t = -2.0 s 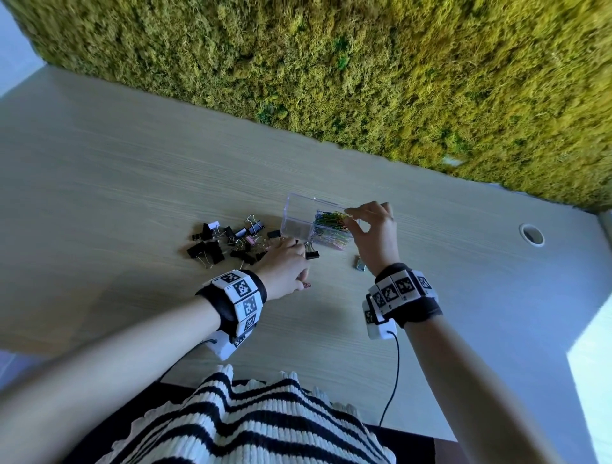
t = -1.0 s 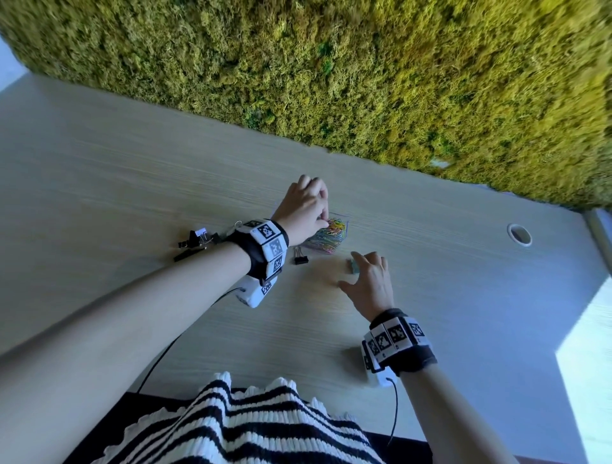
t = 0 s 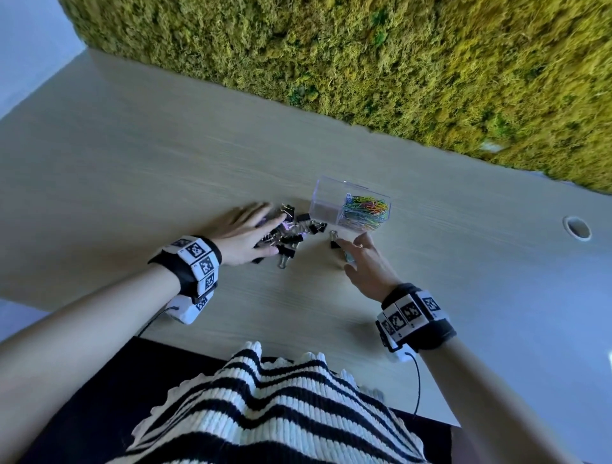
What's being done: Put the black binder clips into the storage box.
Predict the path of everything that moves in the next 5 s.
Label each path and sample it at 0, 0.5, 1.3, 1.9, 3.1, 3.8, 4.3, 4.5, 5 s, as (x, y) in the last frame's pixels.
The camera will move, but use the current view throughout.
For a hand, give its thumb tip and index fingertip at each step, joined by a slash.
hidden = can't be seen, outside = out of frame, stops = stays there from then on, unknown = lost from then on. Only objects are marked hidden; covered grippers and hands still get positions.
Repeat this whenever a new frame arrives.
mint green binder clip: (349, 256) (367, 270) (354, 235) (345, 206) (341, 256) (341, 256) (342, 256) (341, 253) (340, 268)
black binder clip: hidden hidden hidden hidden (314, 228) (320, 227) (319, 189) (336, 189) (327, 212)
purple binder clip: hidden (297, 256) (312, 257) stops
large black binder clip: hidden (290, 292) (303, 292) stops
left hand: (278, 250)/(284, 215) (304, 277)/(308, 225) (284, 231)/(277, 208) (256, 277)/(255, 260) (320, 222)/(314, 212) (315, 232)/(307, 233) (313, 188)/(309, 188) (333, 185)/(327, 185) (296, 223)/(287, 214)
right hand: (347, 268)/(339, 239) (366, 279)/(362, 263) (359, 220)/(369, 217) (337, 209)/(335, 209) (371, 196)/(371, 193) (341, 266)/(339, 239) (355, 255)/(353, 258) (343, 259)/(341, 246) (329, 272)/(324, 254)

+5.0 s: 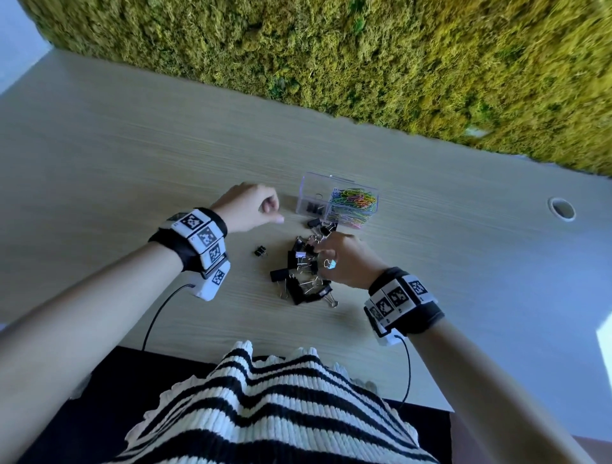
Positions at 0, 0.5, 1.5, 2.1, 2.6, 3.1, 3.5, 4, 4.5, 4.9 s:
mint green binder clip: (331, 264) (334, 197) hidden hidden hidden hidden hidden hidden hidden hidden
black binder clip: (340, 256) (340, 256) (344, 262) (335, 219) hidden hidden hidden hidden hidden hidden
small black binder clip: (260, 252) (266, 242) (313, 216) hidden hidden hidden hidden hidden hidden hidden
purple binder clip: (300, 255) (300, 255) (300, 255) (279, 245) (277, 227) (318, 179) hidden hidden hidden hidden
black binder clip: (292, 257) (292, 257) (292, 257) (292, 257) (292, 257) (292, 257) (292, 257) (270, 237) (277, 199) (312, 193)
left hand: (283, 222)/(274, 212) (271, 256)/(268, 245) (313, 227)/(315, 214) (277, 250)/(270, 245) (277, 231)/(271, 227) (316, 181)/(311, 176) (300, 191)/(296, 177) (275, 251)/(275, 235) (286, 207)/(283, 203) (313, 186)/(313, 171)
right hand: (320, 268)/(314, 250) (336, 197)/(341, 202) (338, 267)/(343, 250) (349, 223)/(344, 221) (324, 191)/(324, 181) (341, 253)/(322, 226) (335, 248)/(336, 225) (335, 246)/(333, 246) (341, 248)/(335, 252) (337, 251)/(327, 252)

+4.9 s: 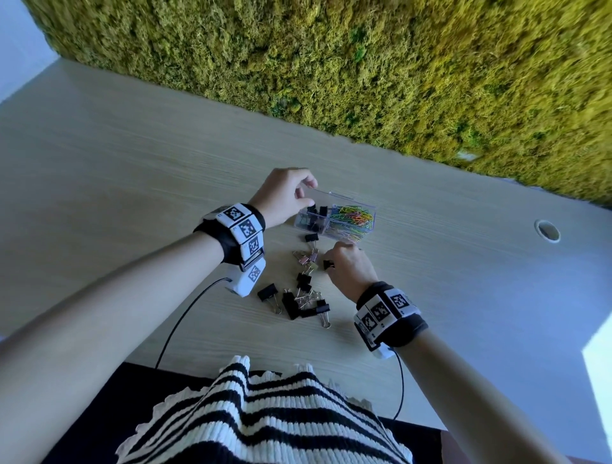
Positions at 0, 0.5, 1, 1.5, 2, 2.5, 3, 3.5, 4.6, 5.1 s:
small black binder clip: (328, 264) (333, 253) (316, 201) hidden hidden hidden hidden hidden hidden hidden
large black binder clip: (268, 292) (268, 292) (282, 283) (281, 280) (290, 198) (314, 204) stops
pink binder clip: (303, 259) (303, 259) (303, 259) (303, 259) (303, 259) (303, 259) (303, 259) (301, 256) (320, 214) (320, 214)
lilac binder clip: hidden (313, 255) (313, 255) (313, 255) (313, 255) (313, 255) (313, 255) (313, 255) (316, 262) (333, 260)
black binder clip with shiny spine: (323, 309) (323, 309) (323, 309) (323, 309) (323, 309) (323, 309) (322, 291) stops
left hand: (313, 202)/(314, 188) (265, 301)/(276, 272) (278, 292)/(294, 270) (284, 289)/(290, 276) (293, 205)/(291, 197) (312, 202)/(317, 188) (300, 269)/(307, 251) (294, 267)/(298, 257) (312, 200)/(312, 195) (293, 223)/(293, 218)
right hand: (335, 266)/(325, 267) (336, 262)/(335, 261) (322, 202)/(316, 195) (332, 221)/(312, 192) (371, 220)/(355, 198) (334, 284)/(329, 262) (329, 291)/(326, 283) (339, 278)/(333, 278) (322, 266)/(315, 263) (332, 263)/(325, 263)

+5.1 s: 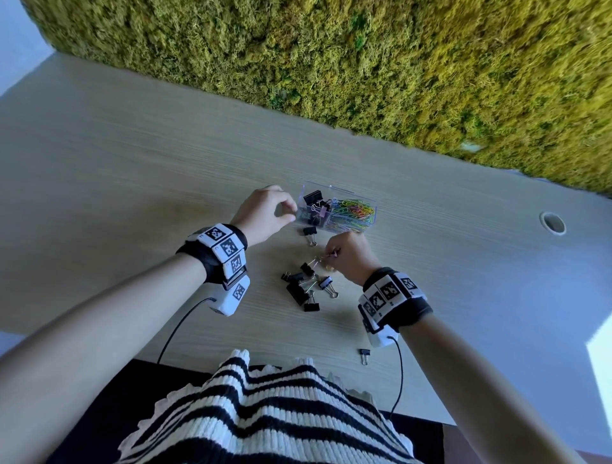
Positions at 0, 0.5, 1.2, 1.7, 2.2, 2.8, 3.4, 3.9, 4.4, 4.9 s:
lilac binder clip: (334, 255) (325, 193) (323, 209) (323, 209) (323, 209) hidden hidden hidden hidden hidden
small black binder clip: (364, 355) (364, 355) (364, 355) (351, 289) (356, 258) (328, 195) hidden hidden hidden hidden
yellow binder clip: hidden (329, 265) (329, 265) (329, 265) (327, 260) (308, 175) hidden hidden hidden hidden
black binder clip: (307, 269) (307, 269) (307, 269) (307, 269) (307, 269) (307, 269) (299, 263) (318, 258) (313, 251) (312, 256)
left hand: (293, 218)/(293, 213) (302, 247)/(300, 242) (304, 260)/(305, 244) (321, 260)/(328, 247) (324, 265)/(326, 259) (310, 178)/(306, 176) (307, 200)/(309, 195) (319, 212)/(315, 195) (297, 205)/(295, 202) (296, 241)/(305, 226)
right hand: (332, 258)/(326, 257) (326, 192)/(323, 189) (354, 350)/(356, 332) (348, 298)/(351, 297) (356, 259)/(354, 261) (330, 204)/(325, 199) (300, 264)/(292, 257) (323, 264)/(311, 253) (324, 257)/(311, 248) (318, 261)/(307, 248)

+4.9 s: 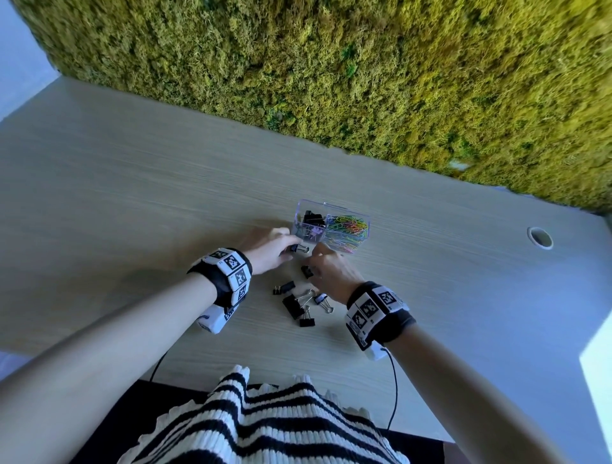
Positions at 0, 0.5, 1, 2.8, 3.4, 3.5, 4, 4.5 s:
black binder clip: (295, 248) (279, 246) (274, 248) hidden hidden hidden hidden hidden
black binder clip: (307, 272) (319, 232) (310, 215) hidden hidden hidden hidden hidden
black binder clip with shiny spine: (321, 299) (321, 299) (321, 299) (321, 195) (322, 213) hidden hidden hidden
small black binder clip: (277, 291) (277, 291) (277, 291) hidden (279, 259) (276, 242) (307, 197) hidden
large black binder clip: (294, 307) (294, 307) (294, 307) (294, 307) (294, 307) (294, 307) (311, 280) (330, 228)
left hand: (291, 257)/(300, 242) (278, 253)/(277, 244) (271, 248)/(274, 244) (284, 293)/(287, 276) (277, 262)/(278, 266) (281, 248)/(283, 249) (310, 200)/(306, 197) (298, 209)/(293, 207)
right hand: (314, 276)/(303, 263) (320, 235)/(318, 224) (313, 212)/(312, 203) (326, 202)/(325, 200) (298, 294)/(300, 272) (292, 316)/(291, 282) (307, 282)/(295, 271) (333, 236)/(335, 227)

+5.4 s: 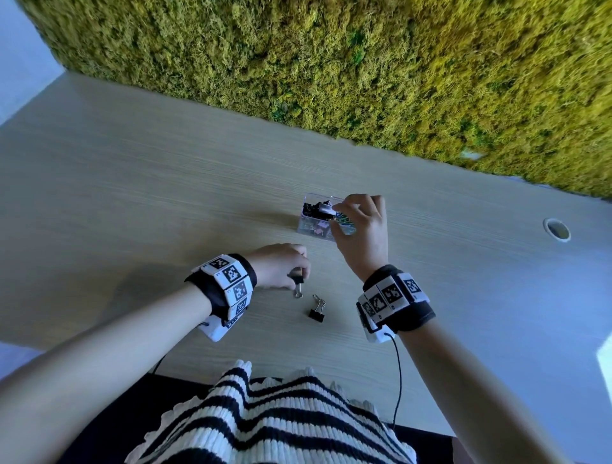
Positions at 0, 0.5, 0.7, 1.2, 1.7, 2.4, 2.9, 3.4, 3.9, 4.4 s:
black binder clip: (296, 280) (291, 271) (295, 231) (315, 202) (315, 204) (315, 204) (315, 204) (315, 204) hidden hidden
black binder clip: (317, 314) (315, 308) (327, 296) (325, 289) (316, 287) (328, 286) (328, 284) (326, 280) (326, 197) (322, 201)
left hand: (295, 287)/(303, 277) (292, 282)/(295, 270) (294, 237)/(292, 232) (318, 196)/(318, 195) (303, 201)/(301, 201) (317, 290)/(319, 273) (322, 283)/(317, 283) (322, 278)/(309, 280) (319, 201)/(308, 203) (315, 201)/(315, 198)
right hand: (335, 220)/(335, 212) (315, 311)/(310, 301) (331, 299)/(316, 296) (316, 293)/(319, 290) (321, 283)/(312, 283) (320, 290)/(323, 289) (328, 288)/(341, 283) (340, 276)/(345, 274) (321, 281)/(318, 269) (324, 274)/(318, 278)

